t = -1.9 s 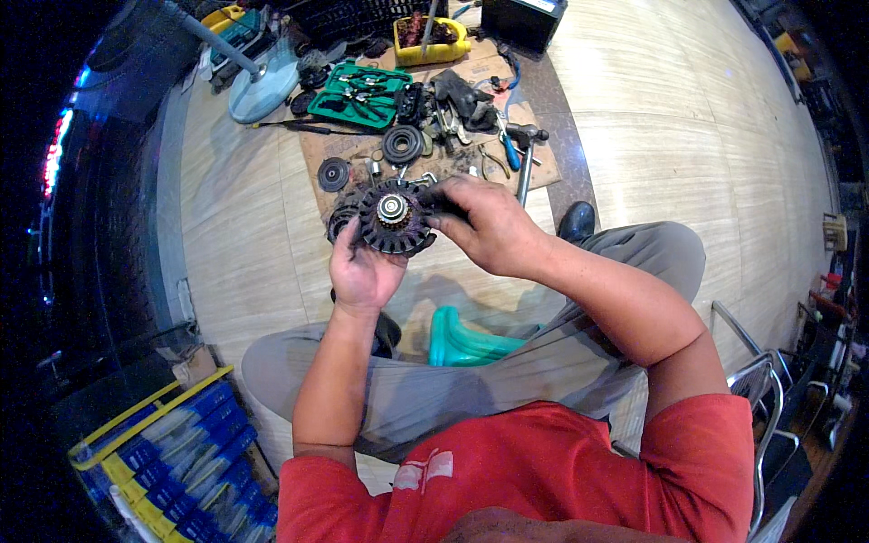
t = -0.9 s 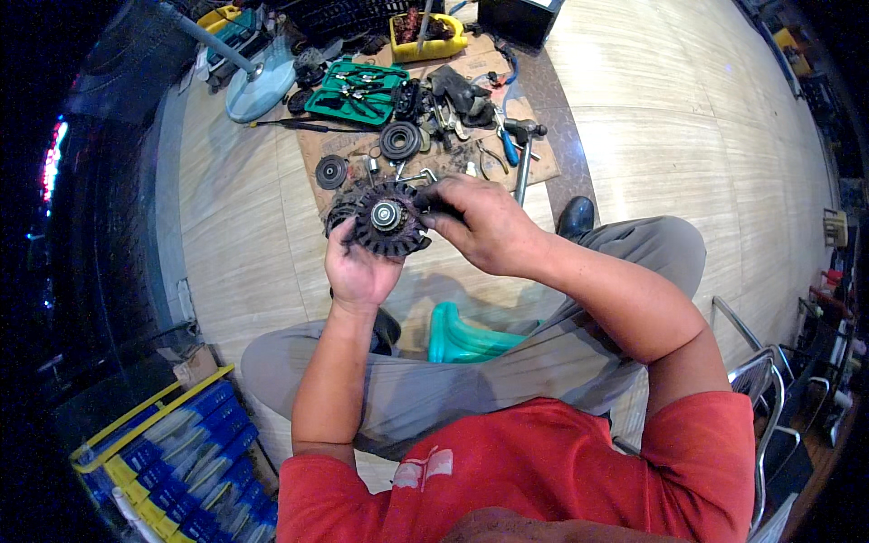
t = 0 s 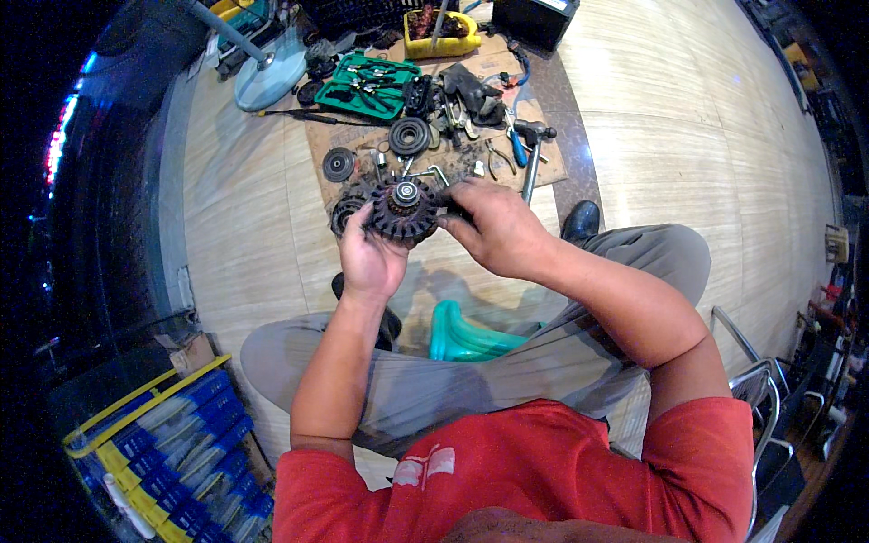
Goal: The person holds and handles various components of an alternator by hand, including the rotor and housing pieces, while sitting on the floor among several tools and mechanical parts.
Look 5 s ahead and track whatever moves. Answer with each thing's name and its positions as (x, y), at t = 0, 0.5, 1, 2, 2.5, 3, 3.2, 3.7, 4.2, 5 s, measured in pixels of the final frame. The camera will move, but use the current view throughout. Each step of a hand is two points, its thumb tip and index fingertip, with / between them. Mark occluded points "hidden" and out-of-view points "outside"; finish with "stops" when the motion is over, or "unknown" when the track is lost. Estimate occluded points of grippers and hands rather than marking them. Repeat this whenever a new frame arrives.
dark finned alternator rotor: (403, 210) (415, 218) (417, 217) (413, 217) (412, 224) (402, 222) (395, 215) (397, 216) (404, 219) (380, 214)
left hand: (365, 202)/(395, 183) (386, 211)/(408, 190) (385, 209)/(413, 189) (371, 210)/(405, 189) (364, 210)/(401, 187) (356, 208)/(393, 187) (354, 204)/(388, 183) (354, 205)/(386, 181) (382, 212)/(395, 187) (341, 209)/(365, 185)
right hand: (445, 224)/(456, 210) (440, 228)/(459, 217) (443, 222)/(455, 213) (444, 208)/(455, 208) (454, 201)/(466, 198) (452, 206)/(464, 203) (453, 209)/(463, 204) (447, 229)/(454, 212) (442, 230)/(450, 211) (431, 221)/(435, 205)

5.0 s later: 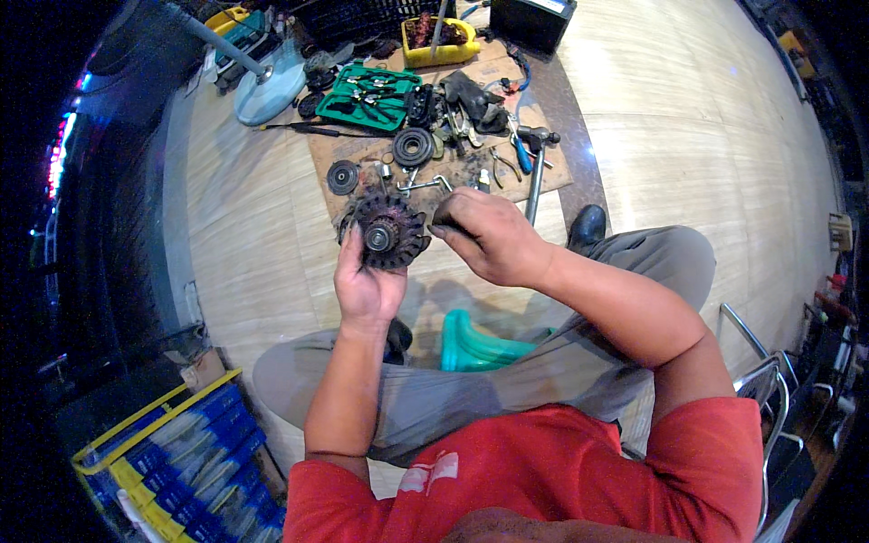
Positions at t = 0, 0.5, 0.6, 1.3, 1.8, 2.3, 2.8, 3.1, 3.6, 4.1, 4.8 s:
dark finned alternator rotor: (388, 231) (389, 233) (389, 233) (395, 232) (407, 236) (407, 240) (400, 234) (402, 233) (411, 240) (413, 239) (418, 244)
left hand: (350, 227)/(373, 202) (353, 227)/(377, 205) (355, 226)/(380, 205) (362, 227)/(383, 205) (370, 226)/(394, 206) (376, 226)/(406, 212) (365, 222)/(399, 203) (366, 227)/(403, 204) (370, 225)/(395, 199) (372, 226)/(396, 201) (378, 229)/(397, 203)
right hand: (441, 238)/(445, 222) (442, 238)/(436, 219) (443, 241)/(439, 217) (443, 230)/(448, 216) (450, 235)/(444, 220) (442, 209)/(446, 202) (451, 226)/(443, 204) (459, 238)/(435, 203) (463, 235)/(442, 203) (449, 255)/(442, 205) (452, 255)/(442, 212)

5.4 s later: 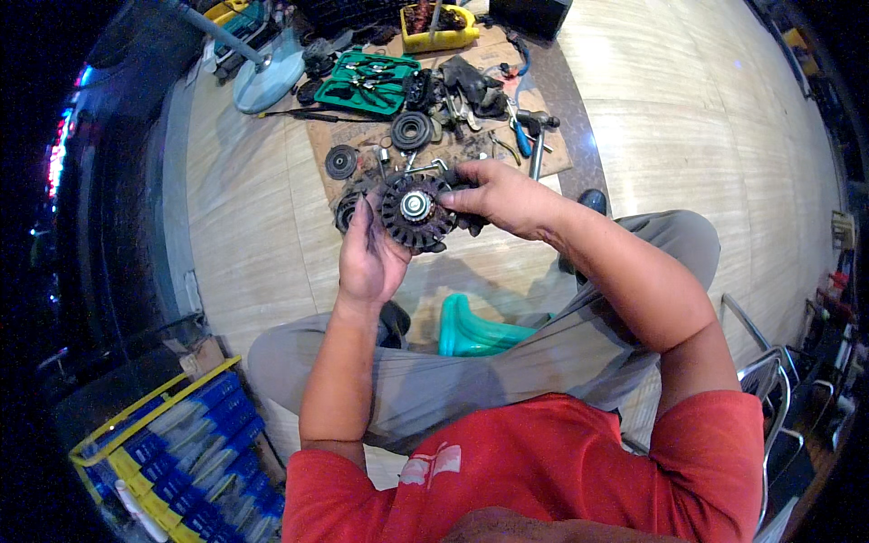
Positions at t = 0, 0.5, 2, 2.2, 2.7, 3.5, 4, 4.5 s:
left hand: (356, 194)/(403, 171) (366, 204)/(402, 179) (389, 220)/(400, 182) (392, 222)/(398, 182) (401, 231)/(394, 180) (378, 226)/(411, 185) (360, 209)/(406, 182) (357, 205)/(400, 179)
right hand: (440, 202)/(440, 196) (440, 183)/(432, 190) (442, 175)/(430, 181) (443, 176)/(430, 177) (443, 180)/(430, 183) (438, 191)/(424, 193) (437, 188)/(430, 194) (446, 188)/(447, 171)

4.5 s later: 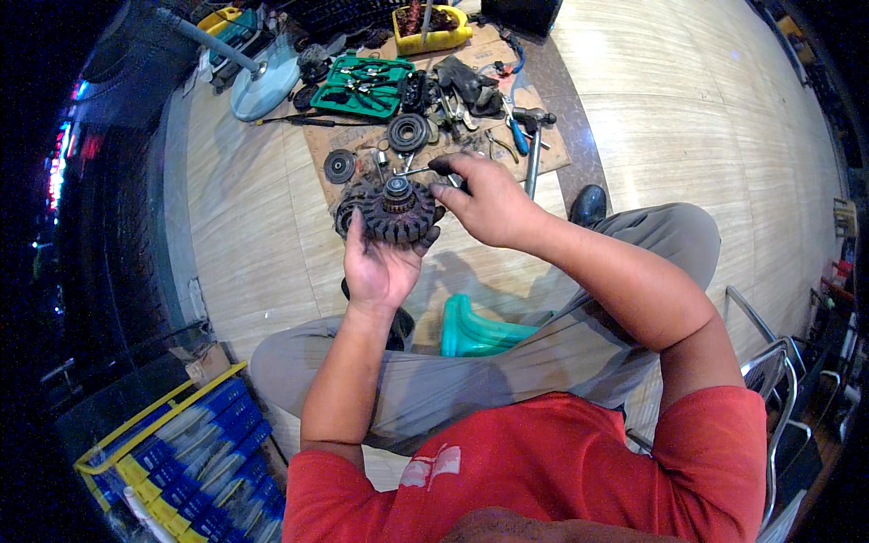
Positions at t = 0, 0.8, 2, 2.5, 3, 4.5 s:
left hand: (351, 210)/(392, 183) (352, 213)/(389, 183) (353, 218)/(383, 184) (361, 218)/(377, 181) (362, 216)/(372, 182) (364, 215)/(381, 187)
right hand: (438, 190)/(439, 173) (439, 228)/(434, 213) (435, 241)/(427, 230) (426, 251)/(410, 228) (435, 248)/(420, 215) (425, 230)/(422, 223)

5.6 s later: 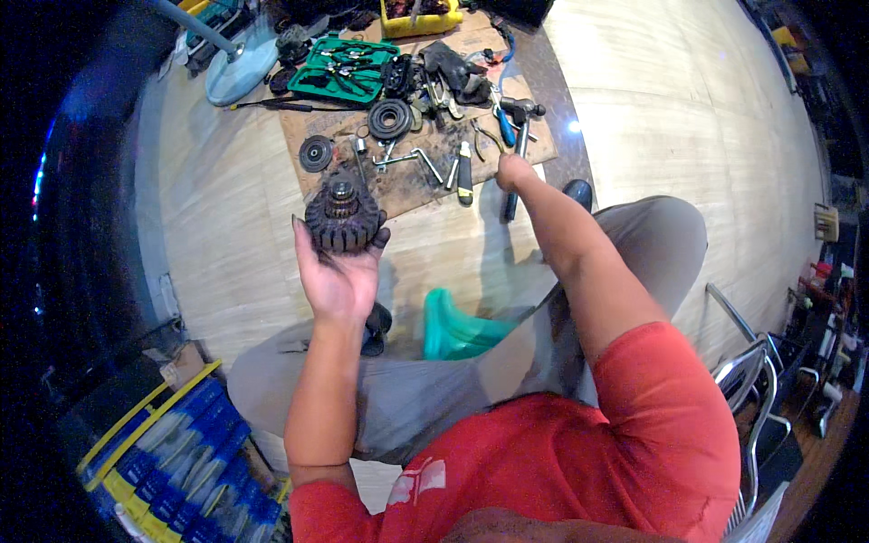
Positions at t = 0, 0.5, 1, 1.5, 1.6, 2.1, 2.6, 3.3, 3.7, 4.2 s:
dark finned alternator rotor: (342, 220) (343, 221) (333, 211) (355, 227) (350, 232) (343, 230) (348, 233) (361, 244) (366, 245) (370, 247)
pliers with grimy yellow-black handles: (485, 138) (470, 119) (478, 124) outside (510, 67) (289, 492) (269, 359) (352, 310) (366, 304) (366, 303)
left hand: (289, 224)/(329, 193) (295, 228)/(336, 197) (271, 214)/(332, 170) (294, 207)/(347, 184) (290, 210)/(343, 187) (289, 210)/(338, 186) (309, 216)/(349, 193) (313, 206)/(363, 201) (320, 202)/(374, 206) (326, 203)/(378, 218)
right hand: (497, 171)/(502, 165) (481, 150)/(489, 139) (495, 118)/(489, 116) outside (581, 25)/(477, 5) (437, 210)/(426, 183) (460, 200)/(416, 166) (448, 218)/(410, 196) (443, 223)/(415, 203) (439, 227)/(417, 209)

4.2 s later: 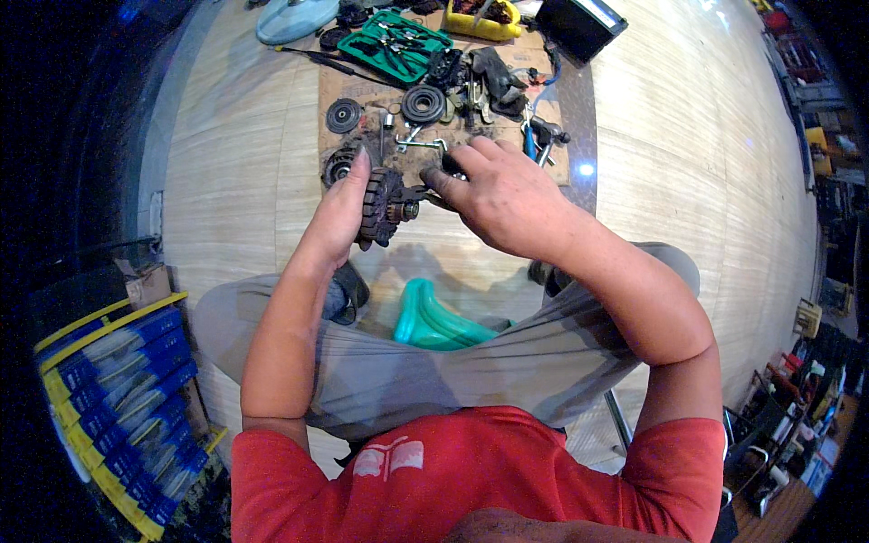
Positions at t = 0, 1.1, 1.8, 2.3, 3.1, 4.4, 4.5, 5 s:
dark finned alternator rotor: (384, 206) (381, 210) (377, 205) (397, 205) (402, 212) (388, 177) (387, 174) (395, 173)
pliers with grimy yellow-black handles: (432, 197) (413, 197) (434, 191) (421, 198) hidden (431, 168) (430, 178) (422, 191)
left hand: (358, 151)/(400, 183) (363, 157)/(397, 181) (355, 156)/(393, 169) (384, 156)/(417, 170) (392, 159)/(421, 171) (365, 158)/(376, 138) (364, 160)/(376, 136) (366, 161)/(386, 135)
right hand: (461, 202)/(445, 181) (439, 204)/(451, 197) (459, 192)/(446, 171) (426, 208)/(431, 187) (433, 206)/(429, 195) (428, 200)/(437, 176) (422, 209)/(427, 181) (422, 205)/(423, 192)

